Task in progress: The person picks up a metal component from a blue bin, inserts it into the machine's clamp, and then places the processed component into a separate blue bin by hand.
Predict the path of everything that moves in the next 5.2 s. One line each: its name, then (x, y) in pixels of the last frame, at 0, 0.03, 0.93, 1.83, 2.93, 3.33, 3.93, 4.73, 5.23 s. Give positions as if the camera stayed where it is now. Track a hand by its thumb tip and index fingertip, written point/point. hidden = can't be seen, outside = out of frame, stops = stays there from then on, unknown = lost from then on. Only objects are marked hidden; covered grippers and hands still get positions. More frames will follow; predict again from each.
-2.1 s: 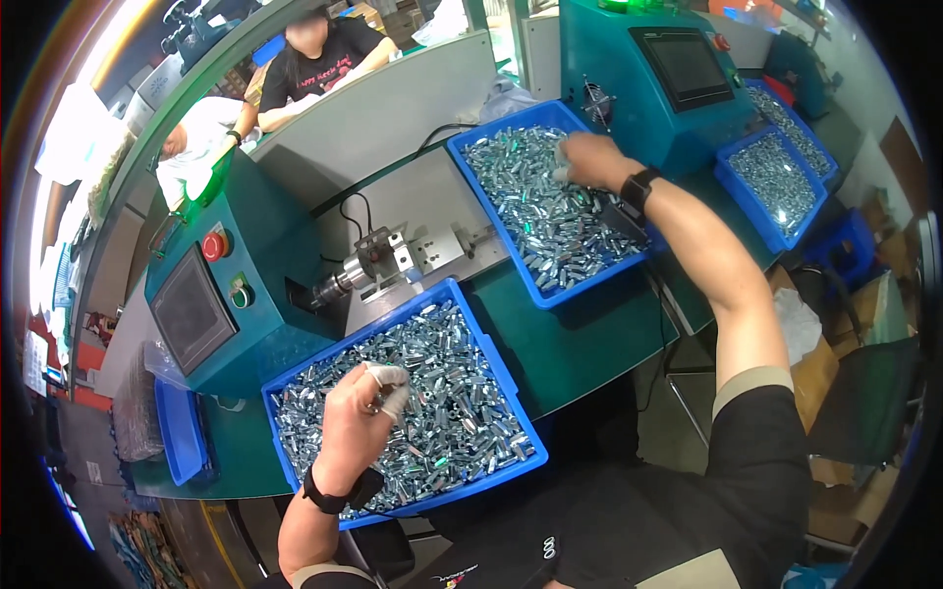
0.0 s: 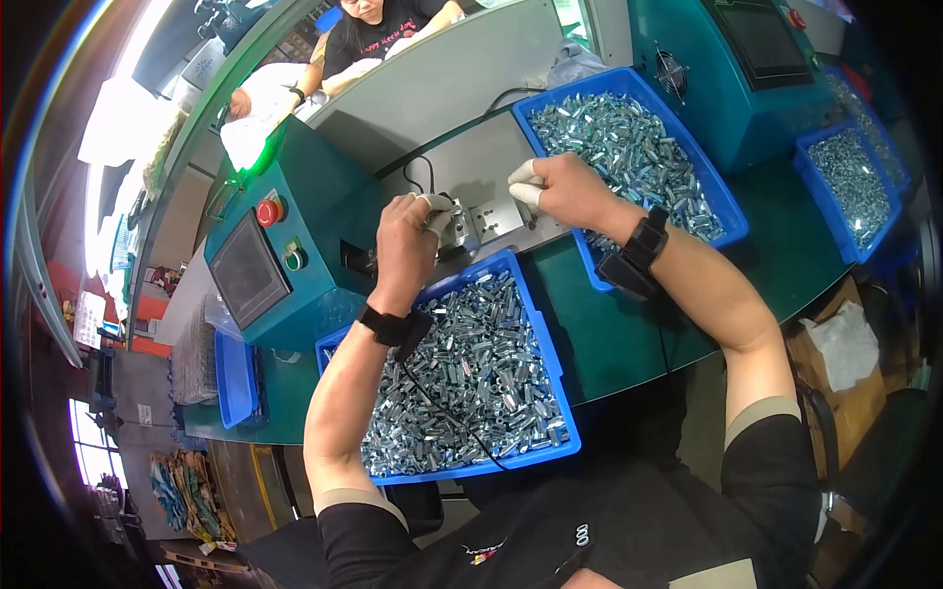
sliding metal clamp block: (464, 228) (464, 228) (458, 231) (433, 239) (464, 228) stops
small silver metal component: hidden hidden hidden hidden (453, 328) (449, 333) (440, 261) hidden hidden
left hand: (441, 218)/(445, 206) (442, 219)/(445, 208) (436, 233)/(444, 217) (449, 340)/(451, 320) (453, 342)/(454, 322) (452, 342)/(450, 328) (444, 272)/(438, 261) (444, 221)/(442, 217) (443, 235)/(453, 217)
right hand: (513, 194)/(512, 185) (514, 193)/(513, 185) (483, 241)/(467, 216) (460, 241)/(441, 230) (465, 196)/(473, 200) (449, 198)/(462, 189) (521, 180)/(529, 155) (514, 232)/(514, 203) (476, 244)/(474, 216)

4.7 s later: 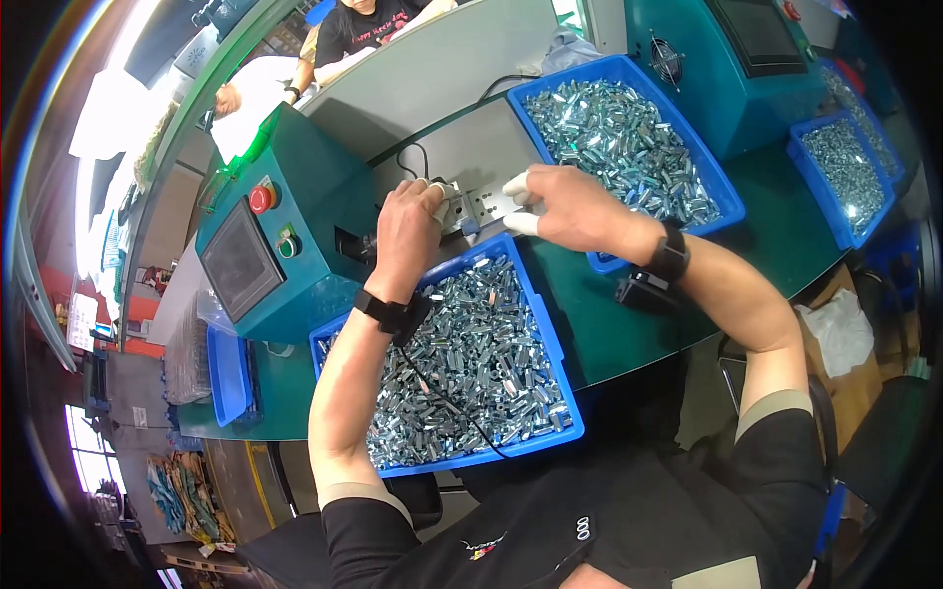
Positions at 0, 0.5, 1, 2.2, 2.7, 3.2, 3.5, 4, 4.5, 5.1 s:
sliding metal clamp block: (464, 212) (459, 211) (436, 216) (432, 218) (439, 216) (457, 210) (468, 206) (468, 206) (468, 206) (457, 209)
left hand: (442, 205)/(441, 201) (441, 218)/(451, 200) (426, 331)/(429, 308) (447, 326)/(449, 303) (462, 323)/(467, 302) (465, 326)/(462, 313) (459, 341)/(455, 330) (446, 210)/(442, 201) (436, 214)/(447, 201) (417, 304)/(423, 274)
right hand: (515, 214)/(513, 186) (476, 228)/(473, 200) (460, 223)/(447, 213) (456, 218)/(443, 210) (455, 206)/(453, 203) (451, 197)/(461, 179) (528, 173)/(536, 158) (507, 177)/(511, 158) (483, 192)/(481, 178) (479, 219)/(465, 202)

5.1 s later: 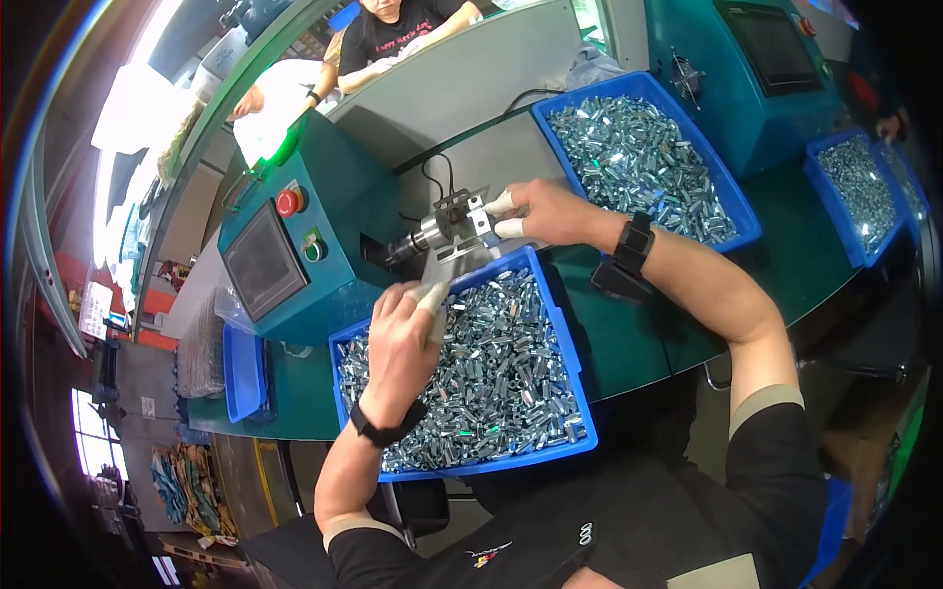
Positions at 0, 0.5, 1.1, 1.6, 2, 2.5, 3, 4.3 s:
sliding metal clamp block: (480, 221) (460, 226) (458, 229) (482, 222) (491, 228) stops
left hand: (438, 312)/(446, 284) (468, 430)/(456, 413) (472, 438)/(466, 425) (475, 436)/(469, 423) (472, 429)/(468, 418) (468, 415)/(469, 405) (499, 328)/(497, 319) (467, 215)/(470, 201)
right hand: (501, 232)/(488, 214) (479, 235)/(463, 223) (487, 242)/(469, 227) (494, 215)/(485, 210) (479, 203)/(486, 181) (472, 207)/(473, 201) (476, 195)/(481, 185) (509, 189)/(511, 183)

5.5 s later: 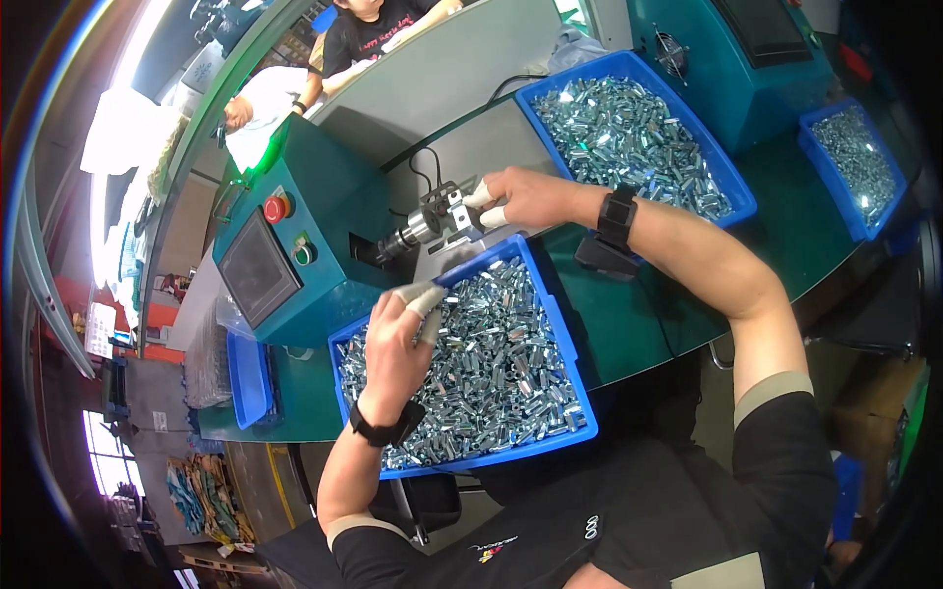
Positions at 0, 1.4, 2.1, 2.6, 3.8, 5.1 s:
sliding metal clamp block: (461, 215) (447, 220) (462, 216) (473, 212) (482, 215) (444, 224)
small silver metal component: hidden hidden (485, 352) (449, 239) hidden hidden
left hand: (433, 310)/(437, 289) (479, 368)/(482, 347) (484, 364)/(481, 347) (455, 251)/(447, 241) (454, 211)/(457, 203) (455, 361)/(457, 341)
right hand: (478, 222)/(466, 212) (465, 214)/(457, 203) (461, 197)/(465, 184) (588, 142)/(589, 114) (498, 208)/(490, 188) (467, 228)/(453, 221)

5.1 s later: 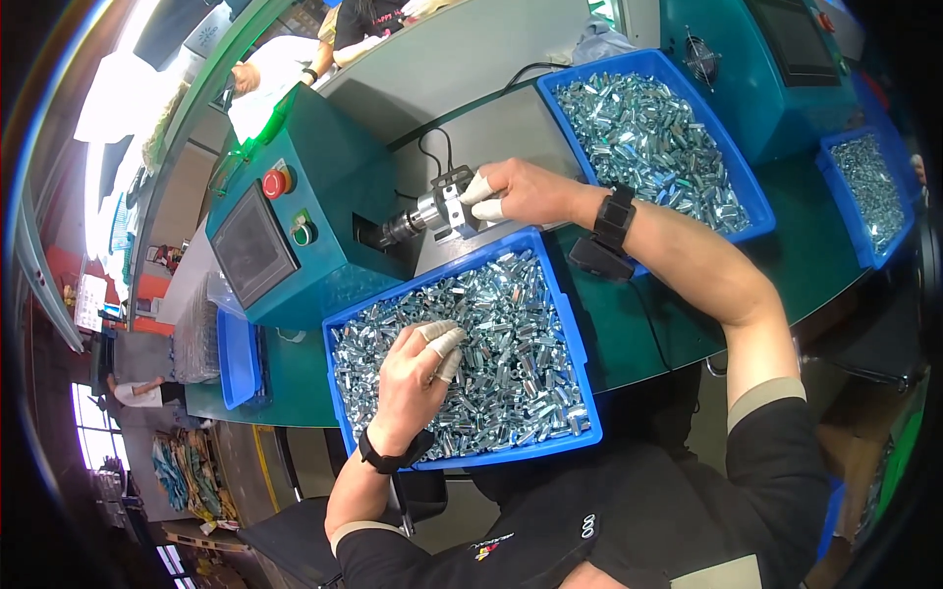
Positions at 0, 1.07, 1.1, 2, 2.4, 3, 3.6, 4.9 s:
sliding metal clamp block: (455, 209) (492, 206) (492, 206) (492, 206) (492, 206) (492, 206) (482, 200) (457, 210)
small silver metal component: hidden hidden hidden (478, 340) (465, 192) hidden hidden hidden
left hand: (456, 354)/(460, 333) (476, 356)/(474, 346) (476, 357)/(475, 347) (483, 347)/(484, 336) (460, 203)/(461, 192) (450, 200)/(464, 188) (447, 275)/(463, 242) (470, 431)/(460, 416)
right hand: (477, 215)/(462, 206) (480, 168)/(496, 164) (477, 172)/(493, 164) (585, 132)/(589, 100) (519, 148)/(518, 130) (512, 164)/(511, 149) (498, 206)/(487, 193) (490, 220)/(467, 206)

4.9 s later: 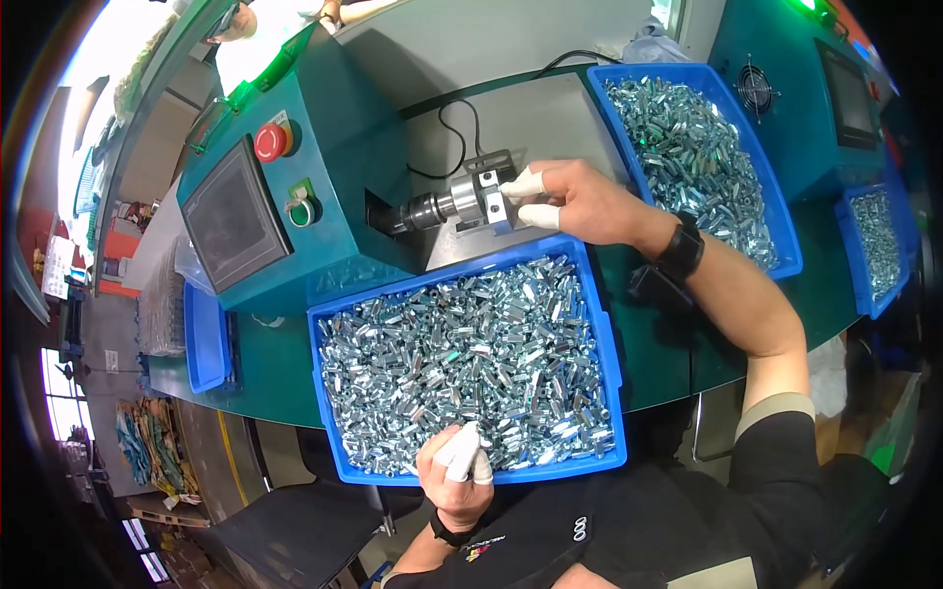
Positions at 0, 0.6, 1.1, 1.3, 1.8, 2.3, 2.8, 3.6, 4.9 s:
sliding metal clamp block: (494, 200) (530, 198) (530, 198) (530, 198) (530, 198) (530, 198) (528, 198) (492, 197) (490, 197)
small silver metal component: hidden hidden hidden hidden (508, 223) (502, 173) hidden hidden hidden
left hand: (479, 446)/(472, 431) (484, 434)/(483, 417) (493, 393)/(499, 381) (492, 393)/(498, 384) (515, 241)/(520, 224) (490, 181)/(499, 166) (492, 189)/(502, 176) (430, 366)/(433, 344) (456, 395)/(462, 371)
right hand: (524, 216)/(498, 196) (517, 168)/(535, 150) (508, 168)/(509, 153) (541, 163)/(544, 145) (612, 160)/(619, 132) (562, 158)/(563, 139) (536, 208)/(528, 182) (506, 205)/(488, 192) (519, 208)/(495, 187)

